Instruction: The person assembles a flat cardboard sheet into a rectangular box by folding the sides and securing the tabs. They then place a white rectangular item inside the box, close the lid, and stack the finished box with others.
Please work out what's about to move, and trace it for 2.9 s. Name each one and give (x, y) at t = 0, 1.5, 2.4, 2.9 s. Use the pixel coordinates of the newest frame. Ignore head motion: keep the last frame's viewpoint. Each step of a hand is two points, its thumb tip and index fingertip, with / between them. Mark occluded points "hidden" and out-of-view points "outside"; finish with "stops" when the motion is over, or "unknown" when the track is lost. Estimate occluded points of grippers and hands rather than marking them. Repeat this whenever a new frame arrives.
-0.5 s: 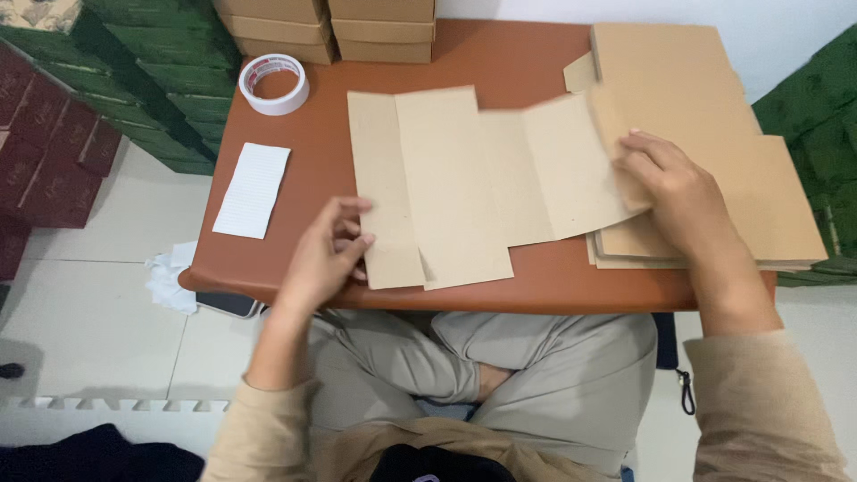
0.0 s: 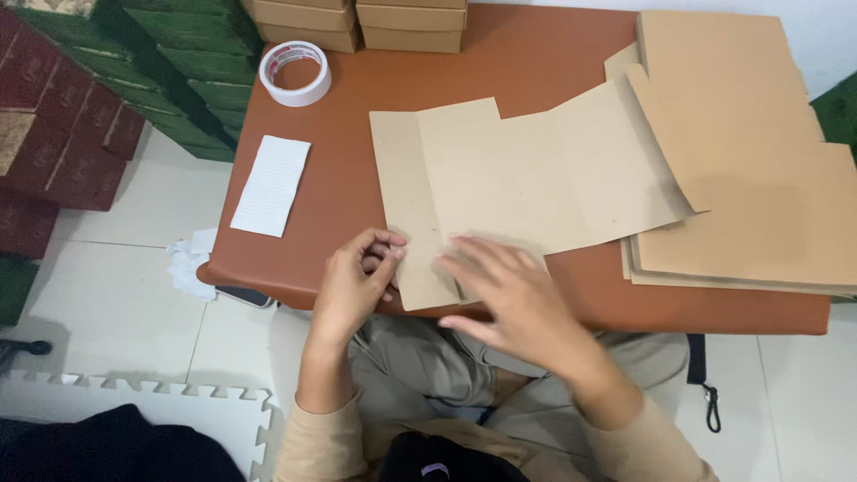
flat die-cut cardboard box blank: (522, 187) (493, 179) (504, 188) (503, 189)
left hand: (399, 252)/(404, 248) (371, 232)/(400, 226) (439, 323)/(423, 241) (450, 313)/(441, 232)
right hand: (446, 320)/(446, 260) (389, 285)/(382, 250) (496, 330)/(487, 275) (466, 322)/(468, 261)

